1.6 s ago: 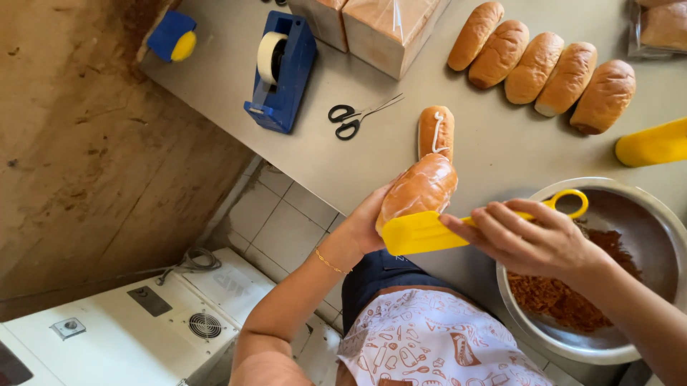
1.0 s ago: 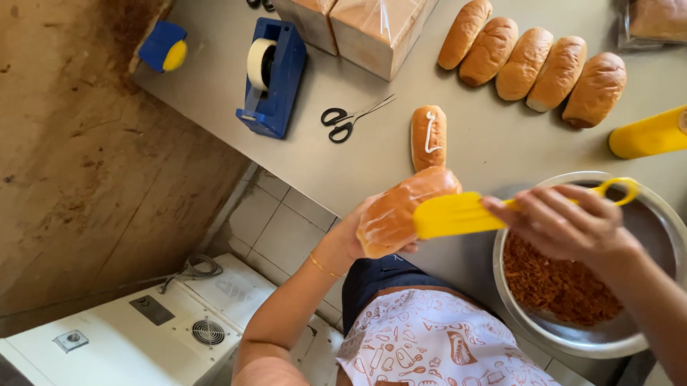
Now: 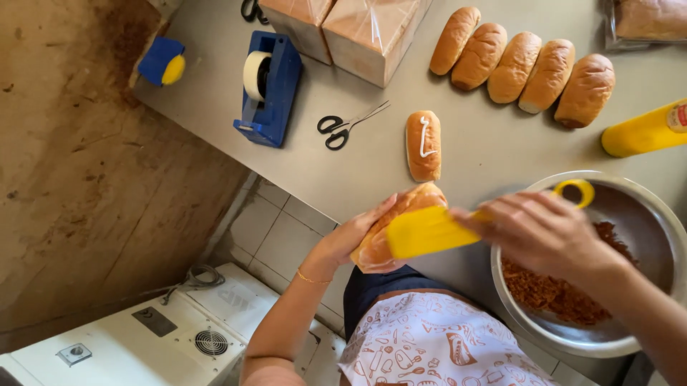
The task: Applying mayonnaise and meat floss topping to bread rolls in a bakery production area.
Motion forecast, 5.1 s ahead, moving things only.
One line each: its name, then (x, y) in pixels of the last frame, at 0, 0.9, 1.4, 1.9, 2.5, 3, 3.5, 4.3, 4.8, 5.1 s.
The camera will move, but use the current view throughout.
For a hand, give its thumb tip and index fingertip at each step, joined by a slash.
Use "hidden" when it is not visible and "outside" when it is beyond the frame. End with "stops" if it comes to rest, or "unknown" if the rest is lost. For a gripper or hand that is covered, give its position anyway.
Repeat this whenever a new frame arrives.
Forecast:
large bread roll: (397, 225) (381, 223) (403, 202) (402, 208) (396, 212) (399, 219) (397, 216) (388, 211) (396, 208) (396, 195)
yellow plastic spatula: (481, 220) (509, 198) (456, 223) (465, 223) (518, 174) (531, 173) (480, 224) (466, 234) (442, 220) (433, 250)
left hand: (390, 201)/(411, 218) (377, 193)/(412, 222) (381, 178)/(417, 190) (385, 179)/(413, 178) (382, 183)/(408, 182) (387, 189)/(415, 202) (384, 192)/(409, 193) (365, 187)/(389, 162) (375, 180)/(395, 160) (373, 169)/(398, 172)
right hand: (483, 221)/(457, 213) (494, 189)/(509, 183) (460, 208)/(450, 209) (486, 209)/(453, 207) (532, 161)/(501, 158) (545, 172)/(521, 158) (490, 225)/(470, 211) (491, 242)/(455, 221) (476, 228)/(439, 203) (460, 239)/(433, 234)

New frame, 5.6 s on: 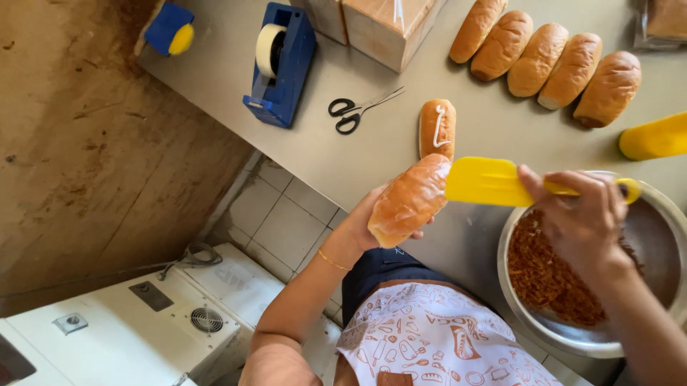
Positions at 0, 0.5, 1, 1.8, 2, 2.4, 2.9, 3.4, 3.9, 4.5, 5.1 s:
large bread roll: (410, 200) (408, 208) (353, 190) (461, 220) (466, 223) (433, 232) (411, 229) (422, 224) (487, 240) (506, 250) (508, 252)
yellow plastic spatula: (537, 186) (526, 197) (441, 198) (523, 210) stops
steel bowl of meat floss: (596, 265) (596, 265) (596, 265) (596, 265) (615, 272) (560, 264) (538, 249) stops
left hand: (403, 182)/(428, 185) (390, 182)/(416, 187) (317, 169)/(371, 169) (439, 190)/(470, 204) (447, 204)/(472, 212) (417, 216)/(442, 216) (394, 212)/(417, 208) (396, 214)/(412, 205) (463, 219)/(480, 220) (490, 228)/(495, 228) (490, 234)/(494, 229)
right hand: (545, 192)/(525, 172) (512, 205)/(500, 192) (427, 220)/(425, 205) (584, 263)/(594, 231) (543, 260)/(533, 235) (553, 314)/(571, 264) (461, 265)/(465, 231) (497, 275)/(504, 228) (530, 259)/(527, 249) (562, 256)/(551, 222) (545, 249)/(542, 240)

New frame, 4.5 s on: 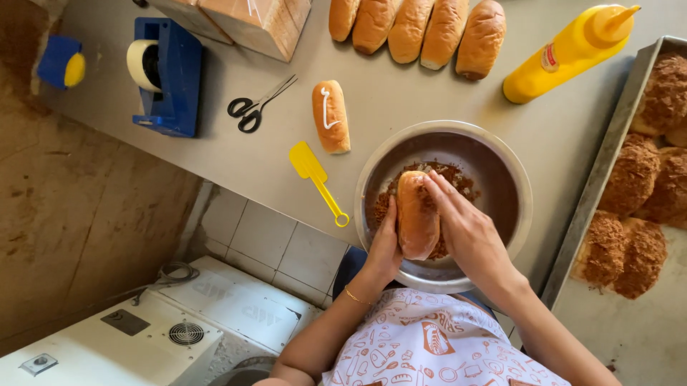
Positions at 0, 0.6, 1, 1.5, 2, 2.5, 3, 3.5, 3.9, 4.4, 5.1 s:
large bread roll: (418, 214) (420, 216) (424, 220) (420, 216) (420, 219) (422, 218) (423, 214) (425, 213) (427, 222) (426, 220) (431, 234)
left hand: (393, 197)/(410, 195) (395, 203)/(409, 196) (400, 204)/(415, 200) (393, 201)/(413, 195) (396, 202)/(416, 198) (398, 201)/(414, 194) (400, 195)/(416, 189) (402, 191)/(417, 185) (409, 199)/(422, 191) (406, 199)/(424, 195) (423, 208)/(436, 205)
right hand: (444, 211)/(424, 181) (436, 207)/(430, 199) (434, 191)/(424, 186) (429, 211)/(418, 209) (436, 195)/(426, 192) (425, 202)/(427, 194) (421, 211)/(441, 172) (423, 205)/(450, 146) (426, 199)/(449, 138) (417, 218)/(438, 144) (439, 194)/(450, 139)

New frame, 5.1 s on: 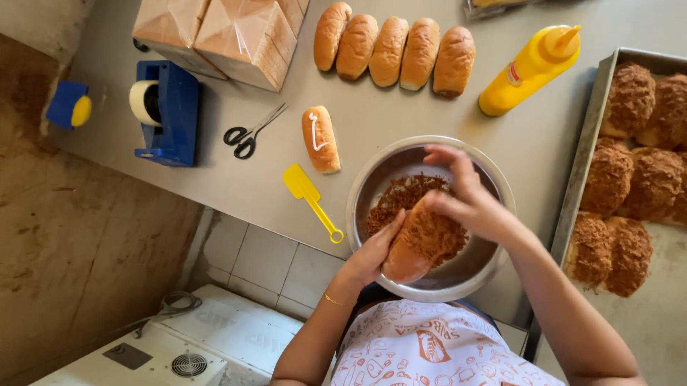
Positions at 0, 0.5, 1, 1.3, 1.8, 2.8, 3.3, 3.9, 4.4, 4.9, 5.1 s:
large bread roll: (419, 238) (400, 221) (413, 218) (408, 215) (414, 211) hidden hidden (404, 192) (408, 206) stops
left hand: (408, 213)/(423, 210) (379, 198)/(399, 198) (389, 203)/(408, 203) (386, 199)/(403, 198) (388, 195)/(415, 191) unknown
right hand: (421, 200)/(428, 146) (431, 243)/(427, 215) (428, 221)/(419, 211) (425, 227)/(415, 209) (436, 222)/(431, 207) unknown

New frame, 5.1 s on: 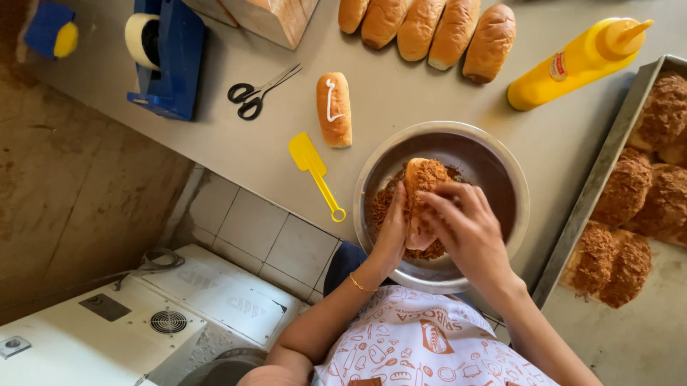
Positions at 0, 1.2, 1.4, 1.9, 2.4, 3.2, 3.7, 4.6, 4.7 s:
large bread roll: (425, 204) (417, 193) (423, 196) (431, 206) (423, 196) (411, 190) stops
left hand: (400, 189)/(406, 178) (391, 180)/(413, 174) (397, 184)/(417, 179) (403, 186)/(426, 185) (395, 176)/(423, 182) (389, 169)/(413, 172) (383, 170)/(408, 174) (385, 172)/(413, 174) (385, 171)/(415, 174)
right hand: (427, 211)/(421, 196) (427, 224)/(422, 218) (419, 222)/(435, 193) (421, 197)/(453, 159) (414, 220)/(445, 174) (443, 221)/(441, 207) (438, 221)/(421, 202) (433, 216)/(425, 207) (427, 219)/(422, 203)

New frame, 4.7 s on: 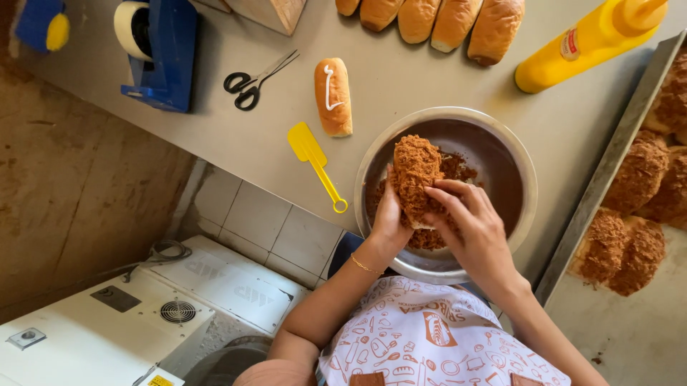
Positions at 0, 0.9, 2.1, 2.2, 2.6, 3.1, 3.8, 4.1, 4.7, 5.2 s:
large bread roll: (416, 181) (417, 176) (416, 180) (417, 179) (421, 179) (430, 189) (435, 200) (438, 202) (436, 202) (426, 191)
left hand: (387, 162)/(418, 164) (386, 159)/(413, 162) (386, 162)/(415, 162) (386, 160)/(414, 161) (388, 157)/(418, 165) (398, 164)/(421, 170) (408, 176)/(430, 177) (414, 179)/(431, 173) (414, 179)/(431, 173) (405, 163)/(433, 170)
right hand: (431, 211)/(426, 194) (421, 217)/(430, 197) (449, 206)/(438, 203) (444, 210)/(438, 206) (420, 220)/(440, 193) (414, 207)/(453, 166) (434, 172)/(467, 138) (448, 157)/(466, 123) (430, 168)/(436, 125) (453, 165)/(467, 124)

